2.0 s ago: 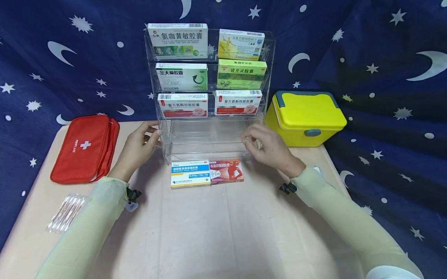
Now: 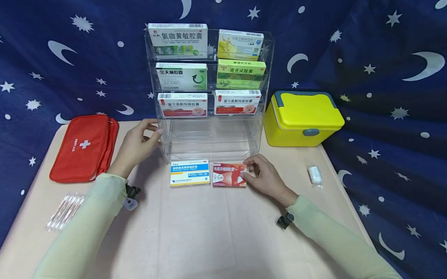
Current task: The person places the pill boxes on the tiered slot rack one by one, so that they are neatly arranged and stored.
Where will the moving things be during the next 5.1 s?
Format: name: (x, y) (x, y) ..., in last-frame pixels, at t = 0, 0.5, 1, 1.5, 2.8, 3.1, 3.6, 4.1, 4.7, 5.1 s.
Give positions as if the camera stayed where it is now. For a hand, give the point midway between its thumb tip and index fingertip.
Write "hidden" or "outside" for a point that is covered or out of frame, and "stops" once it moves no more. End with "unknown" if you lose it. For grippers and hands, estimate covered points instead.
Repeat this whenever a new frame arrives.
red pill box: (229, 175) (230, 176) (227, 167) (198, 122) (185, 129) stops
blue and white pill box: (189, 173) (189, 173) (189, 173) (189, 173) (189, 173) (189, 173) (192, 179) (192, 182) (193, 181) (194, 176)
right hand: (247, 171) (250, 174) (249, 163) (220, 120) (205, 153) (202, 177) (206, 187) (212, 173) (209, 176) (212, 171)

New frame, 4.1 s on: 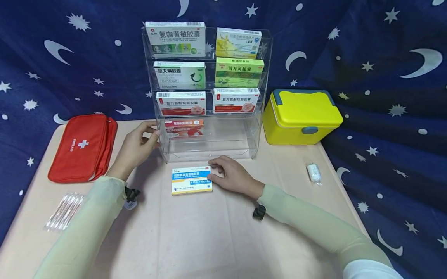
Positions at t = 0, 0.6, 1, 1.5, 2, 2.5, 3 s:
blue and white pill box: (191, 181) (192, 180) (194, 175) (194, 180) (202, 165) (231, 119) (232, 123)
right hand: (211, 172) (208, 175) (211, 170) (213, 179) (224, 159) (253, 113) (252, 115)

